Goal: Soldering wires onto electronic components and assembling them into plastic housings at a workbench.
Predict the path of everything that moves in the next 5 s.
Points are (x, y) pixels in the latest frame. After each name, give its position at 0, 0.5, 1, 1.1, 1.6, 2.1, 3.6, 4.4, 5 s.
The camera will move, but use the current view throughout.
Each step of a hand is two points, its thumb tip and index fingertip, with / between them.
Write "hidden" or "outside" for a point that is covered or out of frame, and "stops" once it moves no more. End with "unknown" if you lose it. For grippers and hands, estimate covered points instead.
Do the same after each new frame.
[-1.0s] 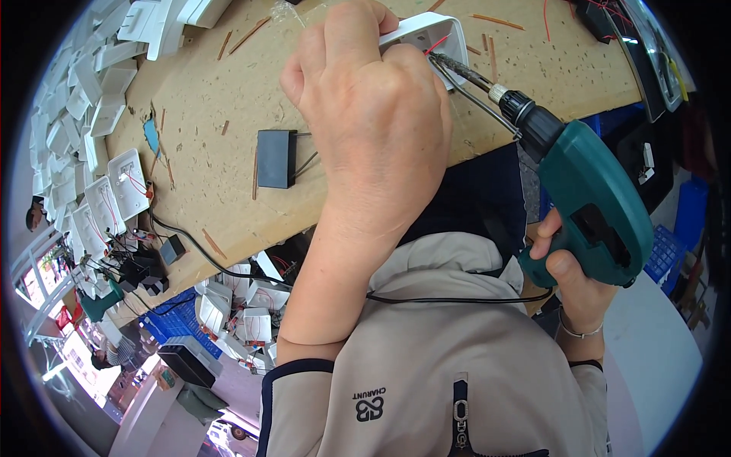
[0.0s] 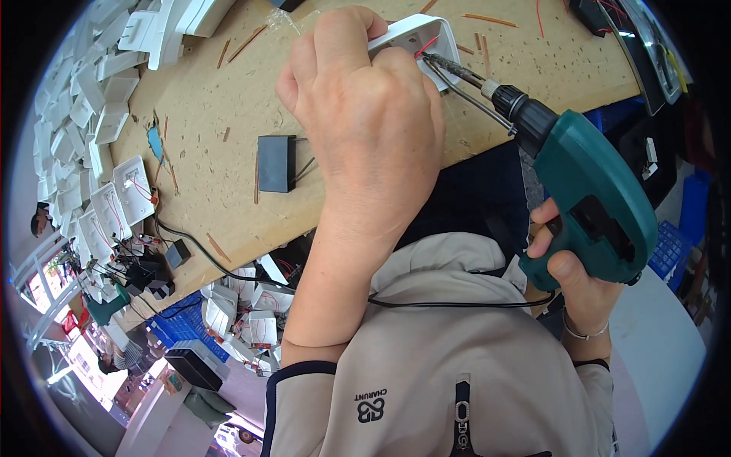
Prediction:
green soldering gun: (587, 183) (587, 182) (594, 193) (598, 198) (635, 210) (559, 64) (538, 64) (608, 201) (590, 172)
white plastic housing with red wire: (416, 49) (415, 49) (415, 48) (417, 48) (408, 51) (397, 49) (399, 56) (409, 52) (409, 52)
right hand: (557, 256)/(563, 187) (551, 259)/(556, 188) (565, 266)/(566, 190) (569, 270)/(570, 194) (606, 292)/(592, 183) (617, 115)/(499, 37) (585, 91)/(483, 39) (591, 278)/(577, 186) (561, 244)/(554, 169)

